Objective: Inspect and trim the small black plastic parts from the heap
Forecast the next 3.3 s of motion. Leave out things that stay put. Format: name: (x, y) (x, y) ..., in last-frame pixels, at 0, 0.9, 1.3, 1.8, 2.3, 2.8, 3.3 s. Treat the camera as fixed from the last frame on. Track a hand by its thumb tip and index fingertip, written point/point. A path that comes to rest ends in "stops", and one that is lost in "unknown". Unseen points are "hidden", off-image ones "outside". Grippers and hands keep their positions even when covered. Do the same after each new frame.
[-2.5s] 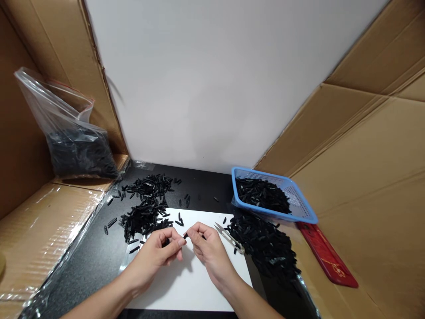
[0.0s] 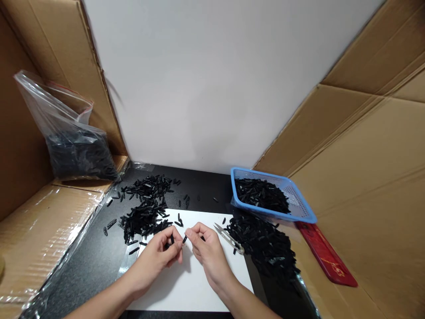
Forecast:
small black plastic part: (185, 239) (193, 231) hidden hidden hidden hidden hidden
small black plastic part: (172, 239) (177, 237) (180, 240) (184, 236) (187, 239) hidden hidden
left hand: (188, 239)/(179, 251) (185, 238)/(188, 224) (184, 242)/(182, 218) (183, 238)/(184, 219) (180, 227)/(178, 249) (182, 230)/(184, 234) (184, 235)/(185, 218)
right hand: (186, 228)/(191, 239) (195, 221)/(191, 227) (181, 233)/(183, 239) (186, 231)/(185, 238) (189, 232)/(187, 235) (195, 223)/(194, 238) (184, 228)/(184, 240)

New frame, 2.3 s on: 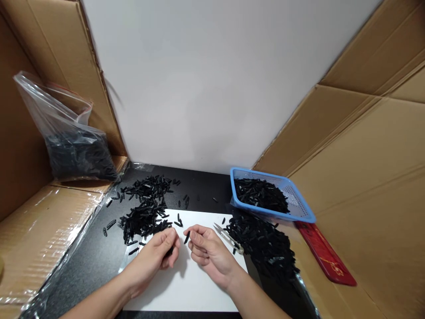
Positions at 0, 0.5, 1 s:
left hand: (180, 227)/(178, 249) (182, 230)/(183, 234) (183, 235)/(184, 218)
right hand: (189, 232)/(187, 235) (194, 223)/(194, 238) (184, 229)/(183, 240)

